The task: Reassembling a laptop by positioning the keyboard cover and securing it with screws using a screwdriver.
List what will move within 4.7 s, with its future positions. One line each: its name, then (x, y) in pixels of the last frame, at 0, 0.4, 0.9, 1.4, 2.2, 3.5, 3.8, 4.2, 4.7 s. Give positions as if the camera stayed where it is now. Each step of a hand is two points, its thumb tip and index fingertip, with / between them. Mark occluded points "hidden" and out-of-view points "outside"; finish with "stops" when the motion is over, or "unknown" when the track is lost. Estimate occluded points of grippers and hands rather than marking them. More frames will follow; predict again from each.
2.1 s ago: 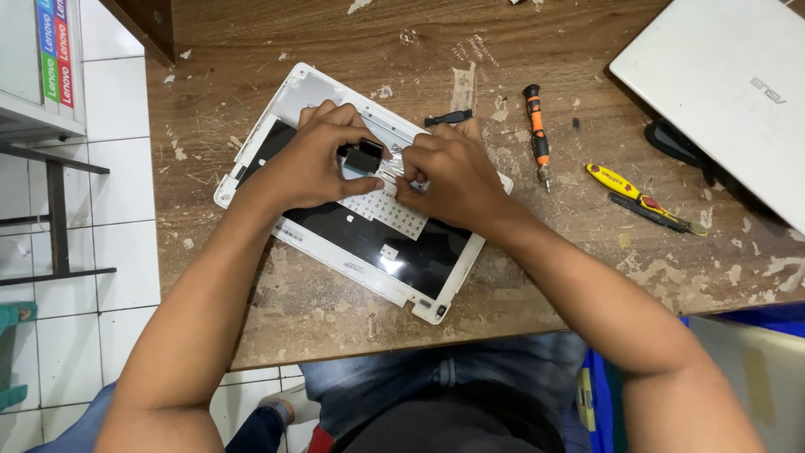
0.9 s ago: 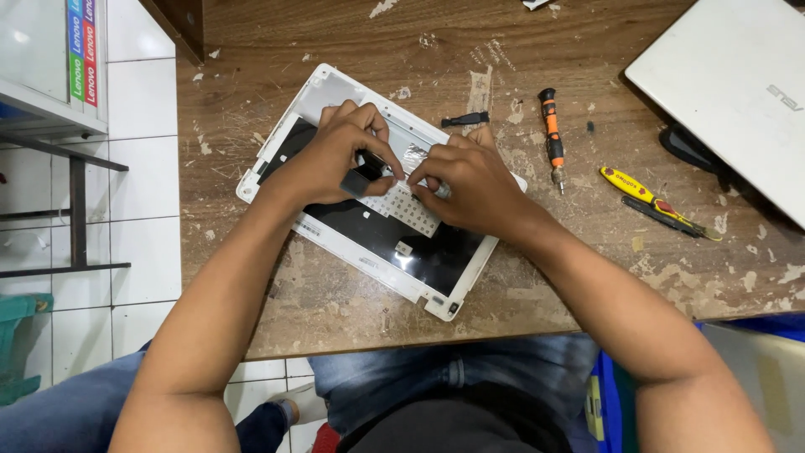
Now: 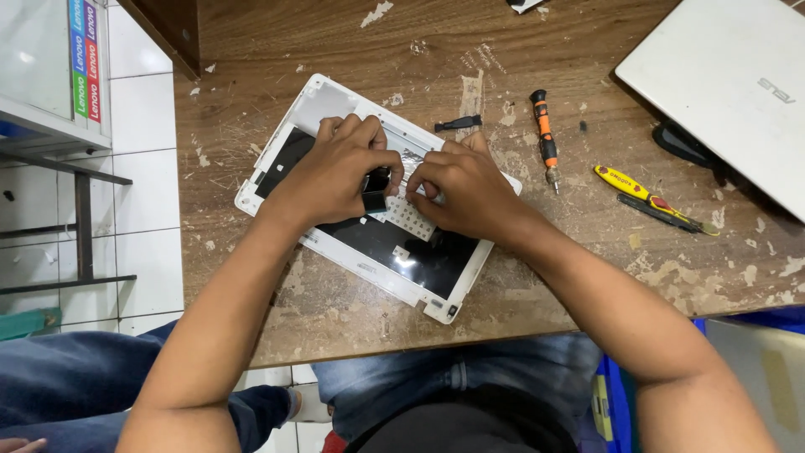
white laptop keyboard cover: (379, 198) (378, 197) (378, 197) (377, 198) (379, 199) (379, 193) (363, 179) (353, 160) (375, 159)
black plastic pry tool: (458, 123) (458, 123) (458, 123) (458, 123) (458, 123) (458, 123) (458, 123) (470, 129) (519, 190)
left hand: (392, 196)/(391, 188) (392, 194)/(398, 167) (403, 196)/(399, 171) (404, 198)/(402, 162) (407, 201)/(405, 154) (378, 176)/(379, 159) (373, 159)/(380, 129) (376, 147)/(383, 105) (392, 152)/(396, 94)
right hand: (416, 198)/(419, 195) (417, 196)/(421, 180) (437, 162)/(438, 164) (427, 172)/(428, 161) (416, 164)/(438, 171) (452, 158)/(453, 151) (450, 185)/(456, 181) (427, 235)/(415, 238) (409, 233)/(392, 215)

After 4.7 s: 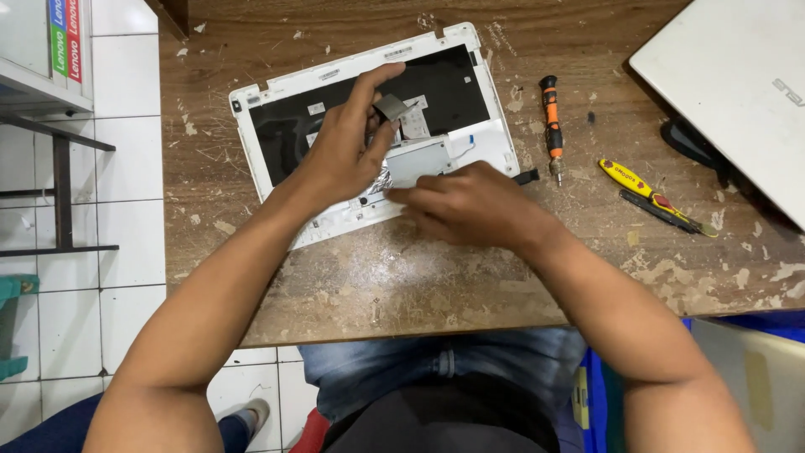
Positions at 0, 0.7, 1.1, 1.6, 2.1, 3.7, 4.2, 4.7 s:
white laptop keyboard cover: (375, 136) (378, 150) (379, 148) (382, 146) (386, 147) (372, 152) stops
orange and black screwdriver: (552, 126) (552, 126) (552, 126) (554, 123) (506, 115) (401, 146) (389, 141) (397, 142)
black plastic pry tool: (522, 179) (512, 213) stops
left hand: (393, 130)/(401, 67) (386, 147)/(414, 137) (394, 140)/(409, 129) (398, 137)/(415, 130) (407, 154)/(404, 142) (413, 135)/(410, 141) (408, 135)/(405, 149) (413, 134)/(404, 151)
right hand: (407, 216)/(389, 197) (444, 149)/(448, 152) (442, 152)/(447, 131) (545, 134)/(560, 119) (480, 141)/(503, 56) (414, 1)/outside unknown

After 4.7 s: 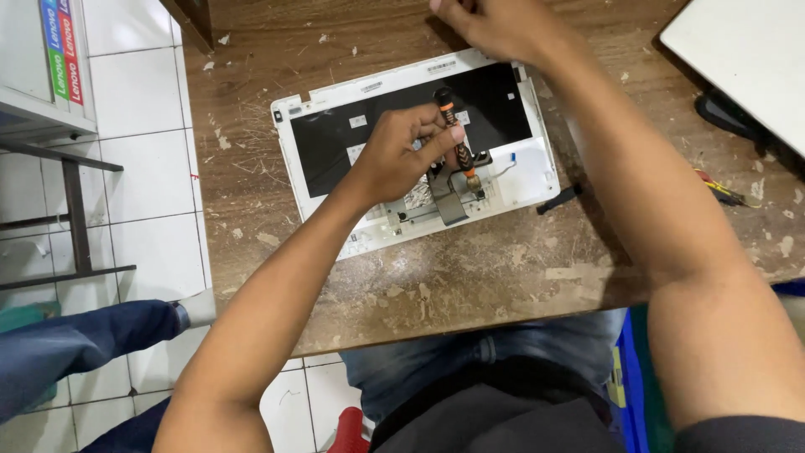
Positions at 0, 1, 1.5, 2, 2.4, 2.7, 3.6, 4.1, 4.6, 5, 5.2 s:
white laptop keyboard cover: (415, 152) (423, 146) (436, 142) (420, 144) (412, 140) (416, 140) (418, 149) stops
orange and black screwdriver: (459, 142) (531, 104) (518, 119) (523, 119) (524, 122) (524, 119) (523, 125) (524, 124) (513, 128) stops
left hand: (463, 133)/(451, 150) (485, 192)/(459, 196) (466, 177)/(454, 166) (464, 157)/(463, 146) (460, 148)/(456, 139) (463, 149)/(452, 146) (462, 154)/(458, 147) stops
right hand: (434, 6)/(443, 6) (506, 137)/(513, 84) (488, 149)/(510, 131) (489, 149)/(500, 126) (489, 148)/(503, 130) (491, 147)/(507, 127) (489, 150)/(503, 127) (486, 149)/(503, 130) (485, 154)/(500, 132) stops

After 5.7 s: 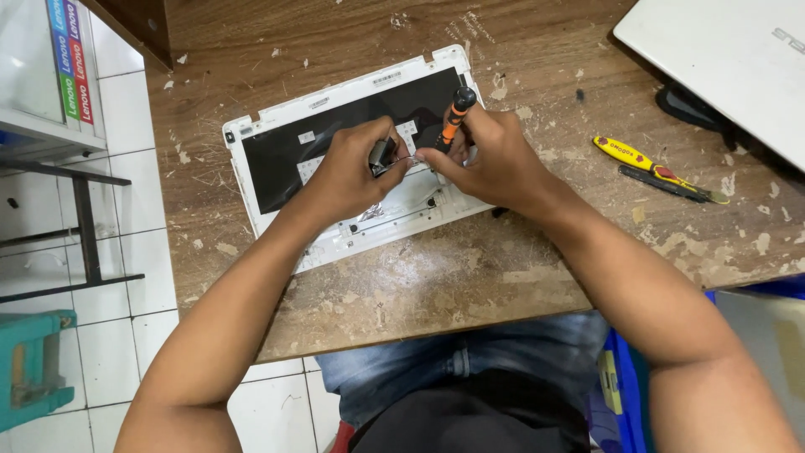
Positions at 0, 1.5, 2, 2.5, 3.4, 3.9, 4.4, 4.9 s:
orange and black screwdriver: (452, 127) (441, 129) (443, 133) (427, 141) (431, 142) (433, 137) (427, 146) (433, 144)
right hand: (425, 154)/(446, 137) (427, 165)/(440, 139) (429, 164)/(440, 142) (424, 172)/(436, 153) (424, 168)/(414, 105) (428, 162)/(421, 102) (424, 168)/(404, 119) (422, 171)/(414, 110)

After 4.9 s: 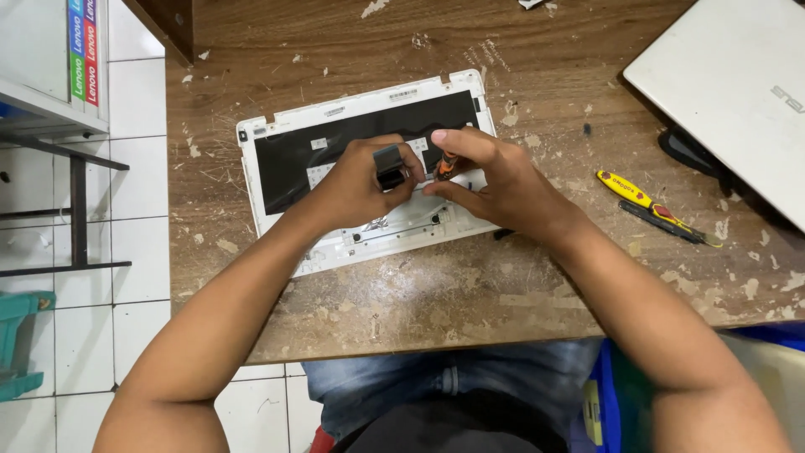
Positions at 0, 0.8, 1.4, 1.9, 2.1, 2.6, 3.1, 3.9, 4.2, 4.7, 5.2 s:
right hand: (431, 189)/(431, 130) (435, 187)/(431, 141) (439, 183)/(432, 126) (441, 179)/(433, 122) (444, 181)/(436, 123) (436, 187)/(436, 124) (443, 184)/(440, 122) (442, 184)/(432, 128) (450, 180)/(438, 122) (444, 178)/(448, 109) (448, 183)/(455, 117)

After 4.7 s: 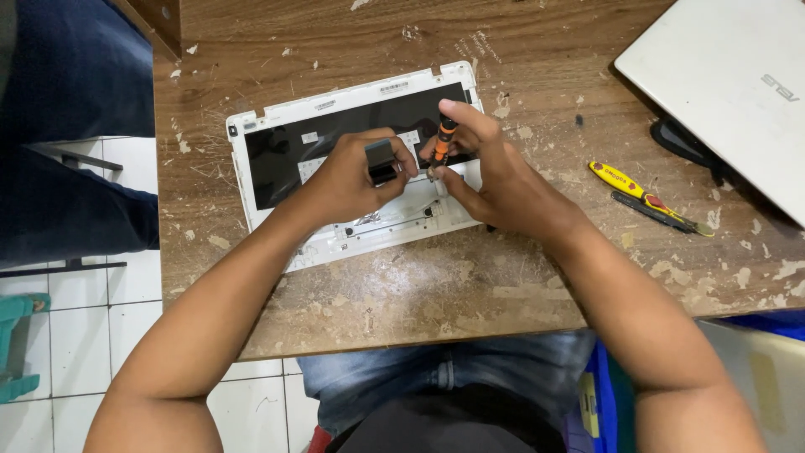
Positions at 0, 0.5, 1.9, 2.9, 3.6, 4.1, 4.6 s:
right hand: (435, 170)/(437, 99) (439, 175)/(444, 107) (439, 168)/(448, 104) (429, 179)/(430, 118) (437, 170)/(444, 107) (440, 166)/(457, 112) (439, 162)/(455, 123)

